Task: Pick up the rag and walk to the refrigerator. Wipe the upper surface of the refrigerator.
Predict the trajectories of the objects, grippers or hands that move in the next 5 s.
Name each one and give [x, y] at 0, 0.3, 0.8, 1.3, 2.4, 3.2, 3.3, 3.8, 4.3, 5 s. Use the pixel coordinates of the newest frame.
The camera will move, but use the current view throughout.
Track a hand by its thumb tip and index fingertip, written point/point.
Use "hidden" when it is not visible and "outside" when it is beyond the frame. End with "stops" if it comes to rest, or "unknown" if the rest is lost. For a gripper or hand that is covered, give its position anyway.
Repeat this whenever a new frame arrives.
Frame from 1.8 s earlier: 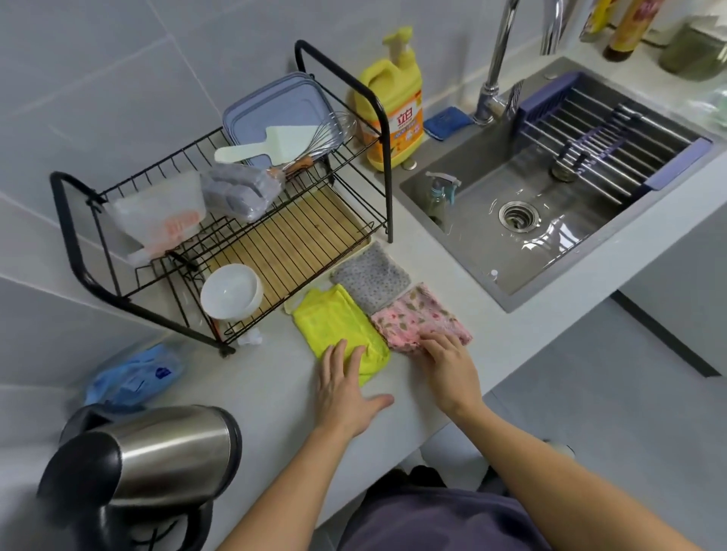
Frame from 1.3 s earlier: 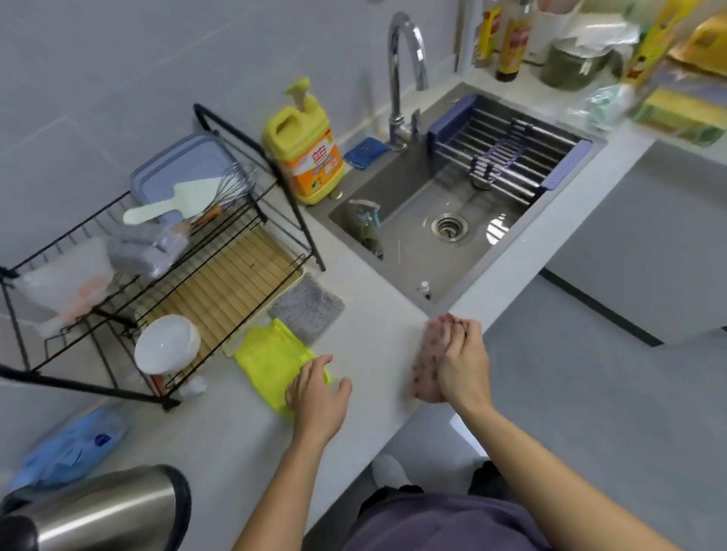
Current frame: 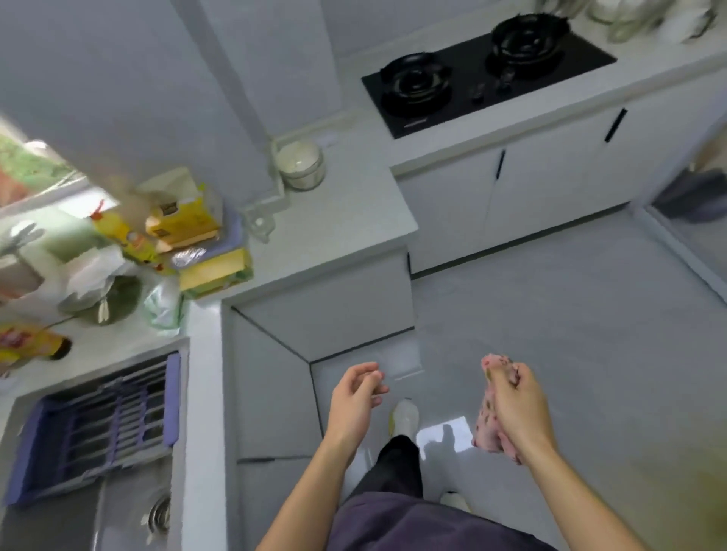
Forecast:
pink floral rag: [492, 407] [493, 324] [599, 263] outside outside outside outside outside hidden hidden
left hand: [374, 378]/[380, 373] [386, 286]/[392, 284] [485, 220]/[493, 221] [634, 172]/[639, 173] outside outside outside outside unknown
right hand: [494, 356]/[495, 382] [505, 298]/[504, 306] [594, 263]/[604, 259] outside outside outside outside outside unknown

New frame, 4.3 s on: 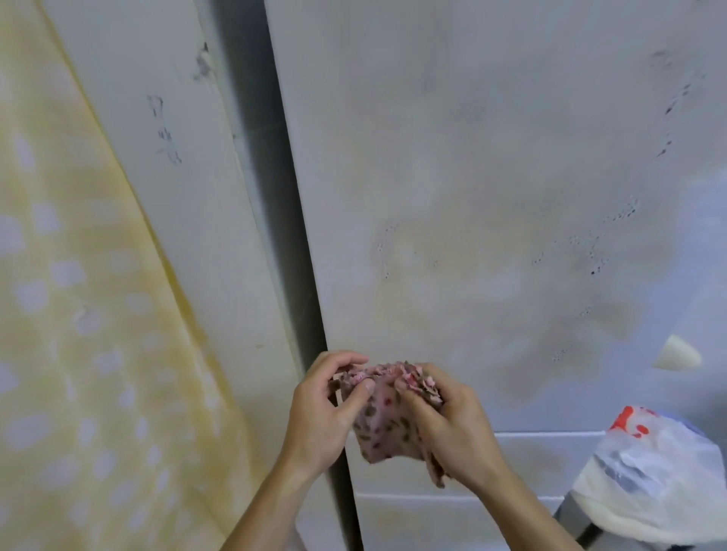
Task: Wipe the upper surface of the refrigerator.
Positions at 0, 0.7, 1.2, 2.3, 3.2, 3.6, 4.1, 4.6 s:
pink floral rag: [390, 415] [410, 157] [338, 92] outside [325, 12] outside outside outside
left hand: [369, 382]/[368, 362] [251, 164]/[243, 127] [223, 89]/[182, 20] [211, 44]/outside [206, 26]/outside [208, 37]/outside [268, 5]/outside [326, 11]/outside
right hand: [403, 385]/[396, 389] [437, 94]/[421, 122] [322, 115]/[313, 60] outside [289, 35]/outside outside outside [434, 33]/outside

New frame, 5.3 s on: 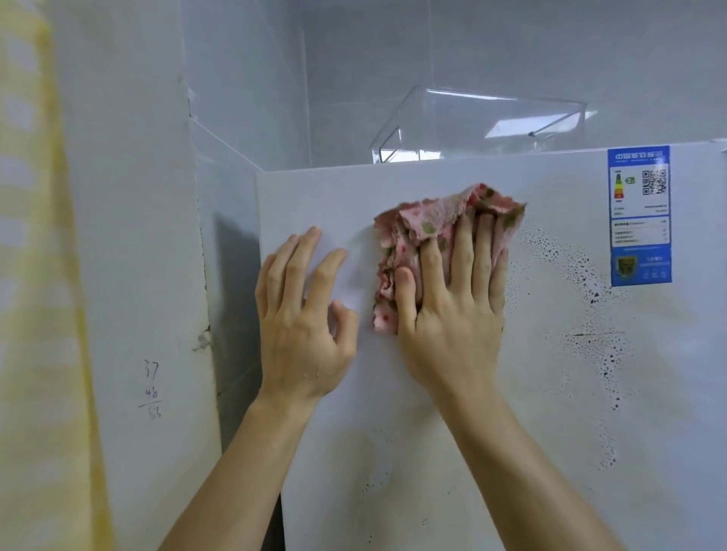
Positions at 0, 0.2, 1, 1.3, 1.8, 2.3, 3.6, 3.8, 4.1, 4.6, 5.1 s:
pink floral rag: [441, 241] [444, 276] [480, 287] [515, 217] [537, 275] [570, 191] [664, 277] [671, 240] [684, 185] [682, 315] [679, 210]
left hand: [333, 298]/[333, 250] [349, 296]/[346, 248] [371, 299]/[367, 248] [404, 300]/[403, 244] [426, 290]/[415, 237] [445, 290]/[439, 231] [499, 288]/[499, 228] [499, 288]/[498, 228] [508, 288]/[497, 231] [505, 289]/[496, 230] [481, 288]/[465, 236]
right hand: [417, 263]/[435, 240] [418, 298]/[436, 272] [457, 306]/[474, 279] [488, 237]/[515, 195] [517, 296]/[530, 270] [548, 210]/[560, 178] [644, 301]/[651, 269] [649, 259]/[652, 234] [663, 201]/[673, 165] [663, 335]/[679, 295] [656, 231]/[681, 191]

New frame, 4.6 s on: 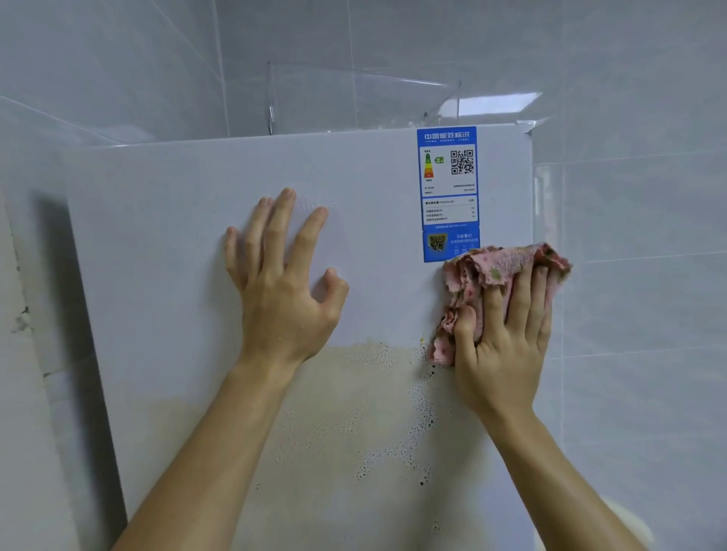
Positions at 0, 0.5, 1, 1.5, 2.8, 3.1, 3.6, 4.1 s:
pink floral rag: [495, 289] [487, 190] [437, 300] [333, 264] [251, 355] [229, 295] [232, 379] [181, 293]
left hand: [326, 267]/[314, 209] [300, 266]/[284, 215] [271, 274]/[261, 226] [250, 278]/[242, 230] [147, 324]/[139, 275] [133, 328]/[123, 278] [125, 331]/[120, 282] [61, 348]/[49, 294]
right hand: [477, 307]/[497, 270] [465, 210]/[494, 171] [419, 315]/[437, 288] [306, 281]/[317, 245] [217, 375]/[237, 340] [186, 303]/[210, 260] [195, 405]/[223, 377] [152, 313]/[168, 282]

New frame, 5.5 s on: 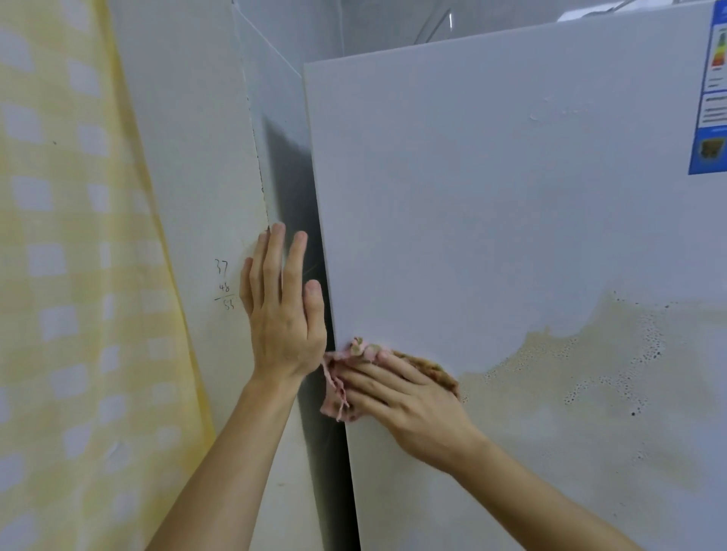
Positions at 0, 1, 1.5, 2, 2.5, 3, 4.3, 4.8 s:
pink floral rag: [375, 370] [467, 311] [532, 264] [581, 229] [618, 303] [674, 227] outside outside
left hand: [303, 278]/[293, 233] [396, 292]/[387, 237] [433, 294]/[432, 238] [473, 289]/[478, 232] [514, 286]/[521, 228] [530, 292]/[534, 232] [612, 272]/[631, 198] [608, 273]/[624, 203]
right hand: [384, 393]/[344, 372] [464, 332]/[452, 308] [515, 287]/[516, 269] [574, 250]/[568, 225] [603, 323]/[598, 294] [665, 246]/[662, 210] outside outside

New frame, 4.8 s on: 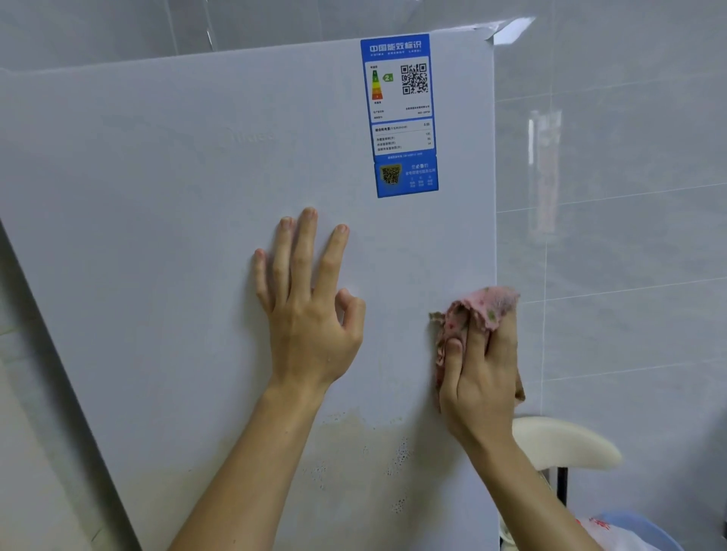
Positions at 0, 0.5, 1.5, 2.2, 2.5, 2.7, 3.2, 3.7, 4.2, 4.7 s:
pink floral rag: [474, 327] [471, 285] [414, 290] [401, 382] [390, 275] [383, 272] [329, 367] [279, 345] [265, 250] [228, 428]
left hand: [337, 289]/[332, 223] [336, 289]/[330, 227] [322, 289]/[324, 235] [311, 306]/[315, 251] [289, 300]/[296, 245] [260, 313]/[260, 259] [225, 335]/[222, 283] [182, 343]/[171, 291] [166, 343]/[156, 292] [127, 355]/[118, 304]
right hand: [459, 334]/[488, 297] [457, 304]/[481, 259] [396, 315]/[404, 281] [392, 404]/[389, 383] [389, 295]/[384, 273] [375, 289]/[376, 267] [345, 375]/[320, 363] [299, 365]/[268, 345] [278, 270]/[254, 241] [234, 438]/[211, 428]

